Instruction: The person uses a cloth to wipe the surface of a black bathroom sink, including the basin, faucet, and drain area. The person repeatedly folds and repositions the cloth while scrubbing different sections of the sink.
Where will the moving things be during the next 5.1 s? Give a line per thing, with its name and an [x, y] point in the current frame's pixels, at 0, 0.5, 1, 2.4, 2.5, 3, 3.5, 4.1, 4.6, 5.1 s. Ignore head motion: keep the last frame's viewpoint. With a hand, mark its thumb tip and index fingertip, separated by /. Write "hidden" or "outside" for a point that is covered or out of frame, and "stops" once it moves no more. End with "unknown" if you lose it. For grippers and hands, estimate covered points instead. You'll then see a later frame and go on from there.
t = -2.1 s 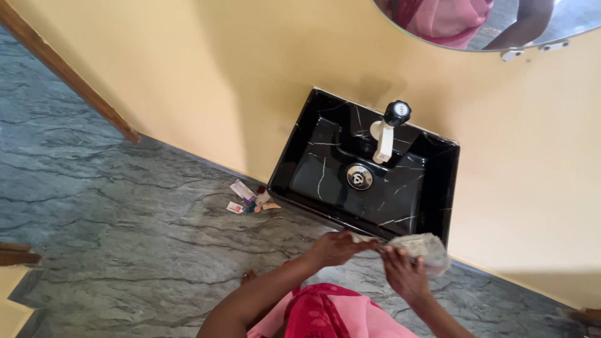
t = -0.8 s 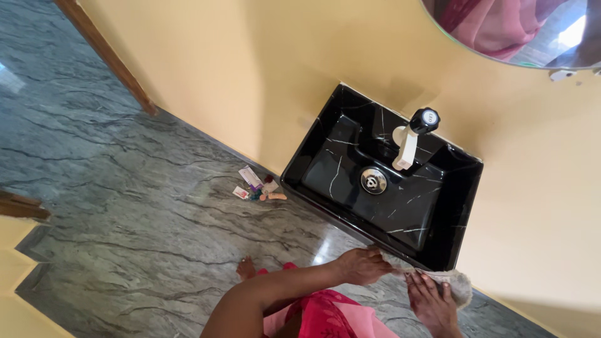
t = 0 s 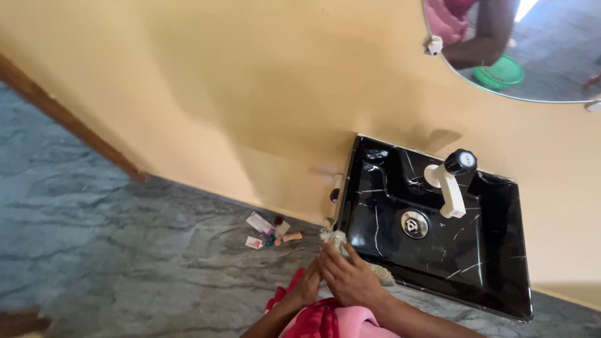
grey cleaning cloth: [349, 253] [340, 210] [359, 209] [363, 217] [368, 206] [427, 270] [467, 227] [515, 265] [493, 208] [486, 263]
left hand: [321, 265]/[330, 250] [349, 180]/[343, 163] [359, 206]/[344, 167] [360, 243]/[370, 202] [364, 229]/[374, 188] [434, 300]/[422, 266] [476, 255]/[463, 215] [575, 303]/[536, 256] [541, 227]/[526, 195] [549, 305]/[533, 266]
right hand: [329, 279]/[319, 254] [350, 205]/[356, 191] [380, 228]/[385, 219] [356, 243]/[360, 222] [359, 229]/[363, 209] [438, 291]/[427, 283] [480, 242]/[483, 224] [550, 292]/[518, 274] [500, 219]/[480, 211] [474, 294]/[468, 277]

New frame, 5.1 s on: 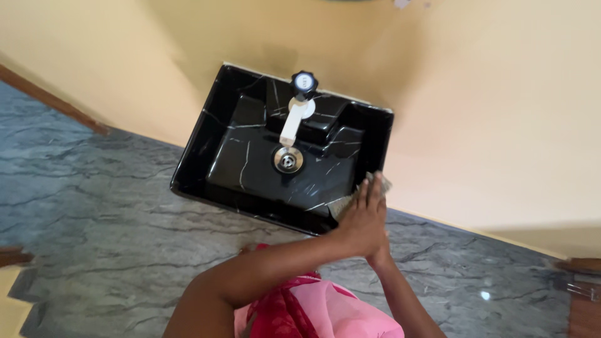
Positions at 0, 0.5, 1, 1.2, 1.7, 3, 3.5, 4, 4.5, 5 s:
grey cleaning cloth: [362, 197] [340, 239] [277, 234] [231, 216] [242, 216] [227, 211] [348, 245] [221, 205] [277, 216] [315, 221]
left hand: [387, 232]/[383, 195] [307, 247]/[330, 246] [249, 237]/[256, 231] [212, 229]/[211, 222] [230, 231]/[231, 217] [221, 223]/[221, 207] [312, 249]/[328, 242] [206, 217]/[205, 205] [255, 228]/[261, 214] [301, 246]/[306, 223]
right hand: [361, 229]/[363, 214] [330, 253]/[342, 240] [278, 245]/[289, 227] [242, 235]/[246, 217] [250, 230]/[253, 220] [234, 216]/[231, 208] [343, 257]/[356, 238] [231, 220]/[227, 205] [285, 230]/[288, 215] [317, 240]/[328, 232]

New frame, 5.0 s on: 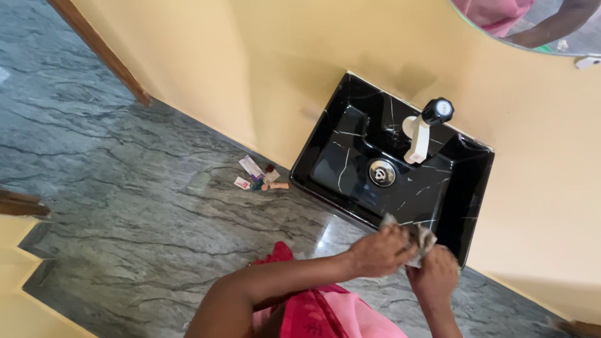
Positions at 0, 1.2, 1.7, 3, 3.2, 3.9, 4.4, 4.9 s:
grey cleaning cloth: [413, 238] [435, 255] [367, 223] [352, 163] [355, 144] [350, 157] [418, 199] [430, 169]
left hand: [399, 260]/[413, 239] [427, 288]/[425, 258] [383, 242]/[350, 218] [342, 189]/[347, 162] [350, 160]/[353, 133] [349, 188]/[347, 150] [409, 244]/[410, 212] [427, 224]/[431, 173]
right hand: [407, 257]/[422, 251] [426, 272]/[436, 261] [389, 245]/[383, 220] [342, 203]/[342, 182] [336, 179]/[341, 159] [350, 195]/[347, 173] [410, 227]/[421, 200] [424, 182]/[435, 164]

